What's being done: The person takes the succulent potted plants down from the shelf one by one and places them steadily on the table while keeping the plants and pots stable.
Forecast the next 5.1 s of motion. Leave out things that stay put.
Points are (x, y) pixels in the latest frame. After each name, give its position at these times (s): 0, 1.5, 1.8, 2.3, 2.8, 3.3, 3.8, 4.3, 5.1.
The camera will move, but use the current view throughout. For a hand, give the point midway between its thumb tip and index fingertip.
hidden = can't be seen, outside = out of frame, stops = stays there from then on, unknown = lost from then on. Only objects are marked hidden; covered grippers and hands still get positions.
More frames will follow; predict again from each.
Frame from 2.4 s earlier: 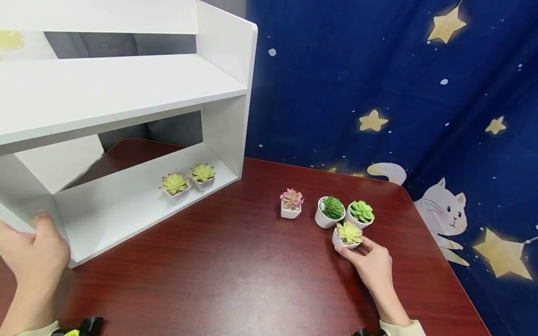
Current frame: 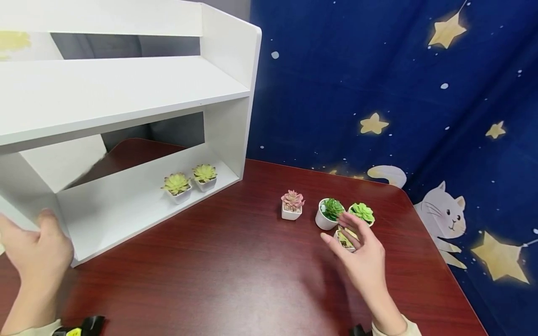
yellow-green succulent in square white pot: (204, 176) (204, 176) (204, 176) (204, 176) (205, 176) (204, 176) (211, 172) (228, 179) (258, 199)
right hand: (328, 224) (216, 193) (211, 187) (205, 178) (200, 177) (198, 177) (202, 173) (220, 179) (250, 197)

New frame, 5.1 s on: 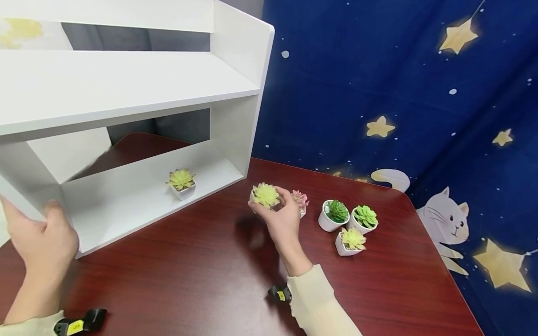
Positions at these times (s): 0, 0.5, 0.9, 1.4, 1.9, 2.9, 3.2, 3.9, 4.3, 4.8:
yellow-green succulent in square white pot: (265, 198) (283, 214) (293, 225) (303, 227) (305, 230) stops
right hand: (255, 196) (272, 210) (284, 221) (293, 226) (296, 229) (299, 227) (296, 221) (258, 213) (229, 209) (202, 203)

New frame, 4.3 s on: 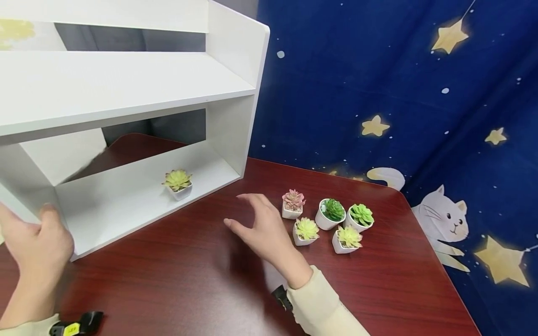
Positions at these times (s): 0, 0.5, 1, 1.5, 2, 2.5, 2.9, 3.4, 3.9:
yellow-green succulent in square white pot: (178, 184) (178, 184) (178, 184) (178, 184) (179, 184) (179, 182) (189, 184) (206, 191) (220, 195)
right hand: (226, 209) (200, 203) (187, 194) (179, 186) (176, 183) (176, 181) (186, 181) (200, 189) (215, 194)

